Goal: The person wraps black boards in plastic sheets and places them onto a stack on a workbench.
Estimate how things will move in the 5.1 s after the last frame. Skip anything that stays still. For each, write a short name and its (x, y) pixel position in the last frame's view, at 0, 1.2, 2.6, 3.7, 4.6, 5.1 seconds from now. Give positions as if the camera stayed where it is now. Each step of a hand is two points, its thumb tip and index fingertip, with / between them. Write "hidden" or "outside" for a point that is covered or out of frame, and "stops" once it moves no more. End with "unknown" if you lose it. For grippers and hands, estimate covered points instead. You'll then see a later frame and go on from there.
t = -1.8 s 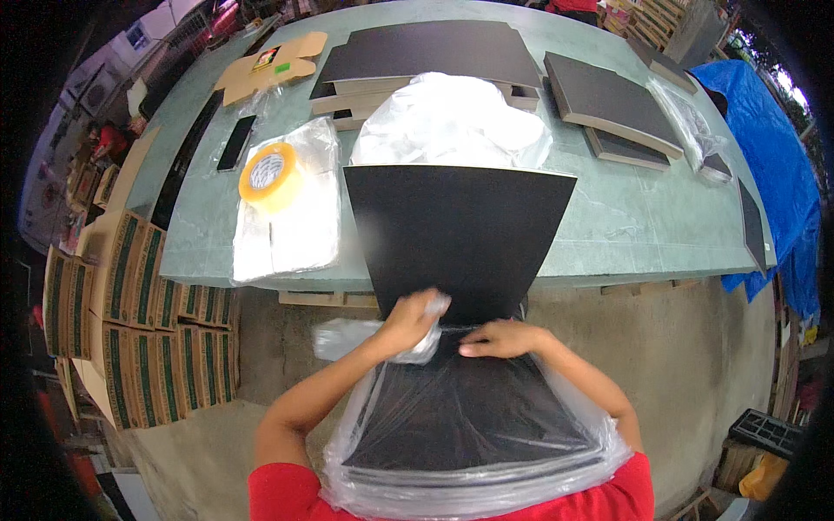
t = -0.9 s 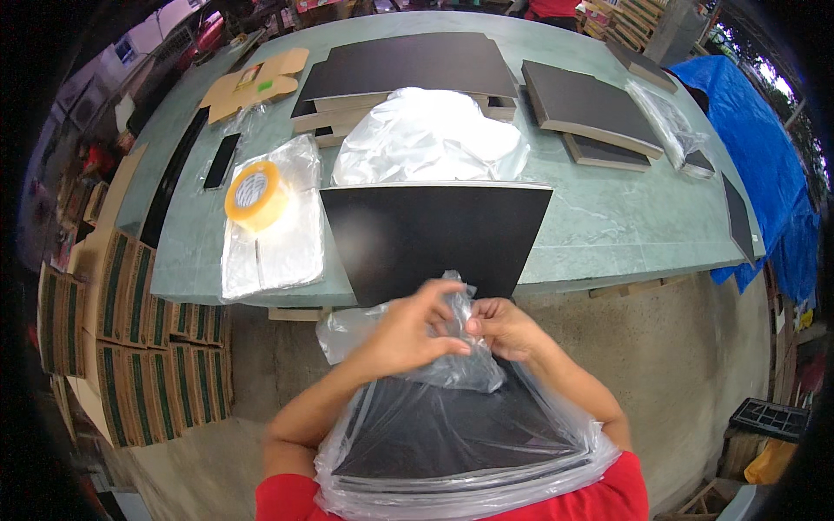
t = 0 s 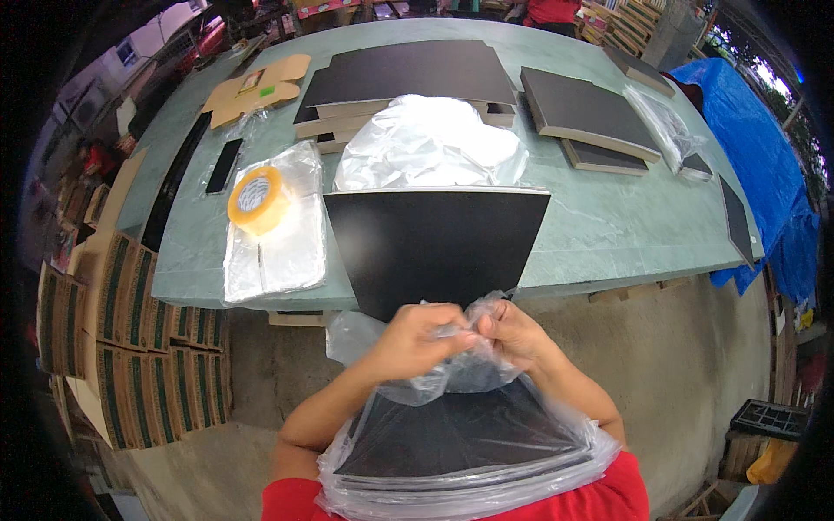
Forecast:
black board with white back: (437, 247) (437, 247) (426, 306) (433, 402) (455, 418) (455, 418)
clear plastic bag: (443, 358) (464, 378) (426, 301) (433, 410) (455, 425) (455, 425)
clear plastic bag: hidden hidden (328, 360) (315, 352) (441, 325) (443, 324)
left hand: (465, 342)/(456, 342) (390, 406)/(397, 398) (303, 314)/(311, 277) (389, 462)/(424, 448) (413, 311)/(409, 262) (429, 327)/(420, 318)
right hand: (483, 321)/(478, 327) (521, 386)/(510, 367) (575, 305)/(565, 278) (520, 454)/(474, 445) (474, 355)/(463, 335) (467, 318)/(469, 323)

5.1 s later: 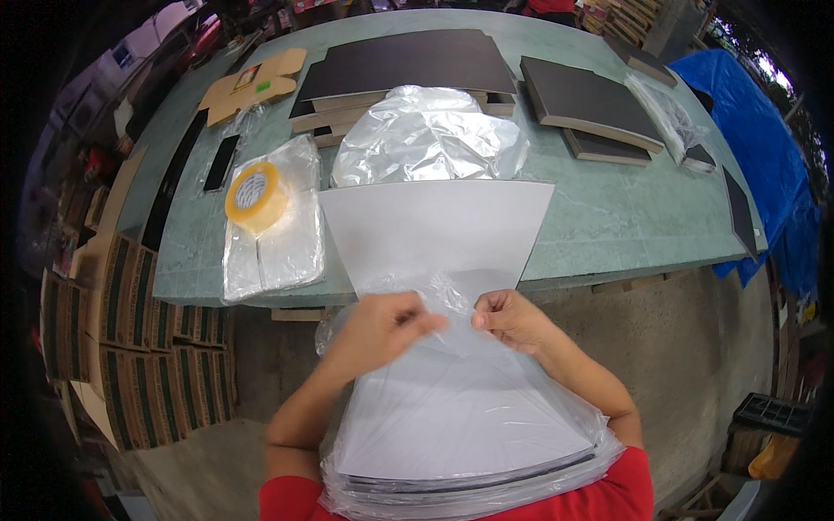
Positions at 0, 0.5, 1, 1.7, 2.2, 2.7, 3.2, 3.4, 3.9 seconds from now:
black board with white back: (438, 238) (438, 238) (438, 238) (438, 238) (432, 276) (453, 380) (455, 416) (453, 411) (455, 392)
clear plastic bag: (446, 319) (402, 305) (433, 350) (443, 314) (443, 219) (455, 389) (455, 422) (449, 417) (455, 399)
left hand: (432, 322)/(423, 314) (455, 339)/(447, 326) (435, 299)/(442, 317) (367, 361)/(361, 360) (309, 234)/(323, 203) (367, 342)/(370, 338) (422, 388)/(431, 373) (400, 358)/(404, 345) (482, 150)/(486, 132)
right hand: (470, 313)/(473, 317) (494, 315)/(490, 301) (476, 375)/(464, 385) (545, 298)/(544, 283) (581, 240)/(569, 207) (502, 328)/(501, 329) (467, 390)/(453, 378) (480, 390)/(457, 367) (649, 504)/(629, 509)

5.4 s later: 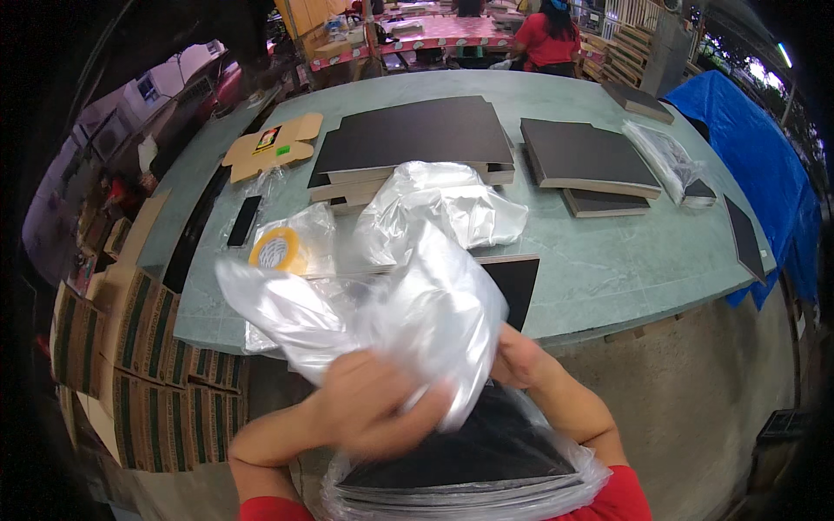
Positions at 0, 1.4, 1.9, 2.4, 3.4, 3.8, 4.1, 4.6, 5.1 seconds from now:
clear plastic bag: hidden hidden hidden hidden (460, 367) (427, 375) (454, 400) (446, 390) (444, 398)
bunch of clear plastic bags: (391, 319) (419, 330) (406, 331) (401, 334) (397, 329) (316, 382) (370, 377) (293, 373) (368, 408)
left hand: (395, 401)/(402, 376) (420, 295)/(419, 271) (442, 335)/(437, 311) (477, 364)/(475, 324) (416, 355)/(409, 343) (256, 366)/(254, 354) (450, 378)/(444, 375) (452, 398)/(443, 380) (438, 367)/(445, 357)
right hand: (513, 342)/(441, 322) (470, 353)/(468, 337) (486, 341)/(485, 335) (473, 343)/(469, 336) (469, 325)/(467, 336) (516, 345)/(510, 349) (466, 352)/(468, 367) (476, 363)/(480, 354) (493, 425)/(456, 388)

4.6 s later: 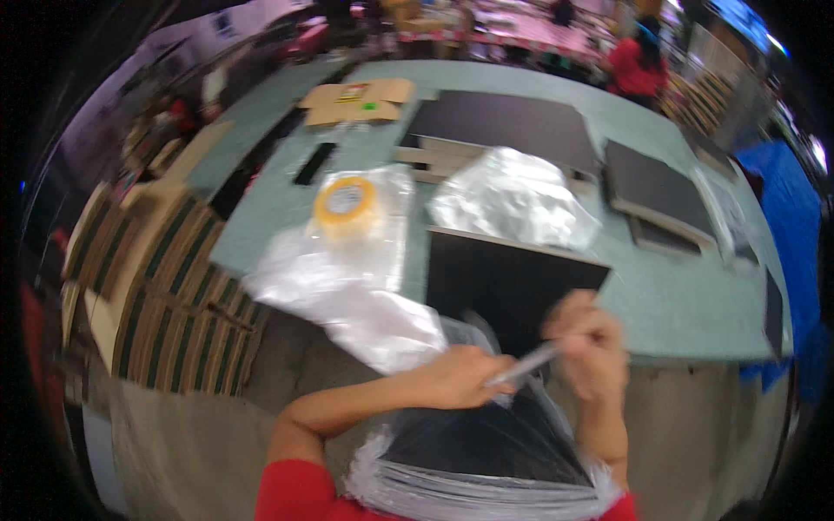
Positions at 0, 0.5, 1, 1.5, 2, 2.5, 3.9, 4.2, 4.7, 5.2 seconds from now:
black board with white back: (506, 293) (506, 293) (506, 293) (506, 293) (521, 310) (544, 313) (467, 409) (482, 410) (479, 419) (511, 415)
clear plastic bag: (515, 371) (479, 398) (529, 347) (511, 362) (542, 290) (581, 314) (474, 415) (490, 415) (484, 424) (514, 418)
bunch of clear plastic bags: (358, 313) (437, 367) (428, 315) (381, 301) (408, 315) (432, 338) hidden hidden hidden (420, 359)
left hand: (512, 382)/(507, 362) (530, 341)/(535, 335) (481, 369)/(470, 360) (438, 388)/(430, 379) (409, 269)/(443, 226) (406, 268)/(440, 236) (427, 361)/(423, 352) (417, 365)/(411, 362) (420, 357)/(408, 355) (446, 438)/(446, 429)
right hand: (561, 348)/(563, 342) (549, 417)/(522, 372) (602, 375)/(598, 355) (620, 335)/(625, 322) (620, 326)/(612, 277) (613, 327)/(616, 281) (527, 376)/(531, 377) (546, 375)/(545, 373) (509, 407)/(496, 400) (507, 445)/(486, 422)

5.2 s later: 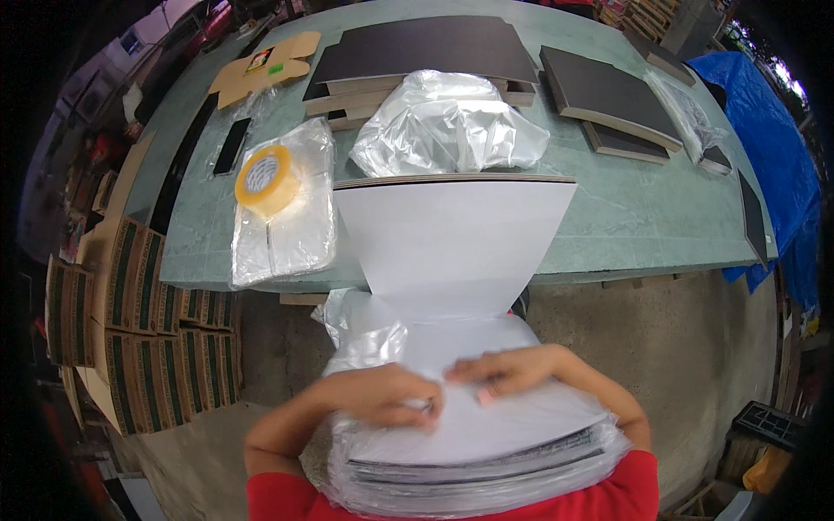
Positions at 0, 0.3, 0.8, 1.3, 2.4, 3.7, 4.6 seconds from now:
clear plastic bag: hidden hidden (422, 319) (415, 289) (419, 312) (506, 344) (380, 262)
bunch of clear plastic bags: (365, 336) (391, 333) (387, 308) (364, 297) (311, 278) (338, 310) (315, 320)
left hand: (421, 414)/(419, 403) (455, 297)/(450, 300) (386, 200)/(393, 213) (372, 214)/(371, 218) (399, 258)/(403, 266) (421, 469)/(393, 447) (264, 224)/(252, 214)
right hand: (491, 399)/(462, 378) (464, 335)/(455, 316) (472, 357)/(459, 342) (466, 298)/(473, 306) (455, 307)/(441, 291) (533, 298)/(522, 252) (521, 301)/(504, 271)

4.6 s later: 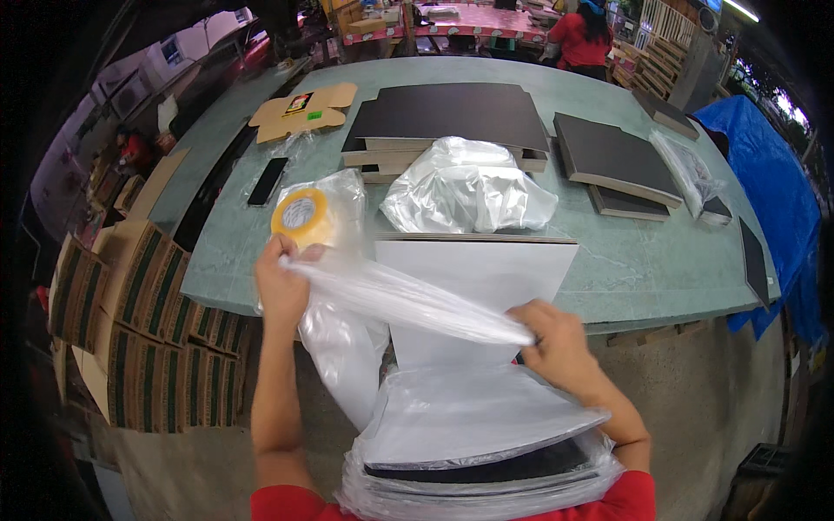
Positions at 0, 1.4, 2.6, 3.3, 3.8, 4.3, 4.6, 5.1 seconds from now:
black board with white back: (469, 284) (473, 411) (454, 412) (505, 425) stops
clear plastic bag: (410, 302) (472, 421) (453, 417) (504, 431) stops
bunch of clear plastic bags: (341, 349) hidden hidden (450, 359) (450, 356) (444, 337) (443, 347) (446, 339)
left hand: (305, 256)/(295, 246) (391, 369)/(385, 370) (374, 364)/(366, 360) (518, 319)/(519, 290) (445, 323)/(433, 279) (434, 308)/(428, 286) (508, 353)/(506, 313) (381, 343)/(384, 341)
right hand: (528, 346)/(515, 318) (530, 361)/(528, 357) (477, 371)/(470, 369) (470, 355)/(461, 347) (540, 363)/(519, 311) (508, 350)/(512, 348) (500, 324)/(498, 334) (577, 300)/(572, 306)

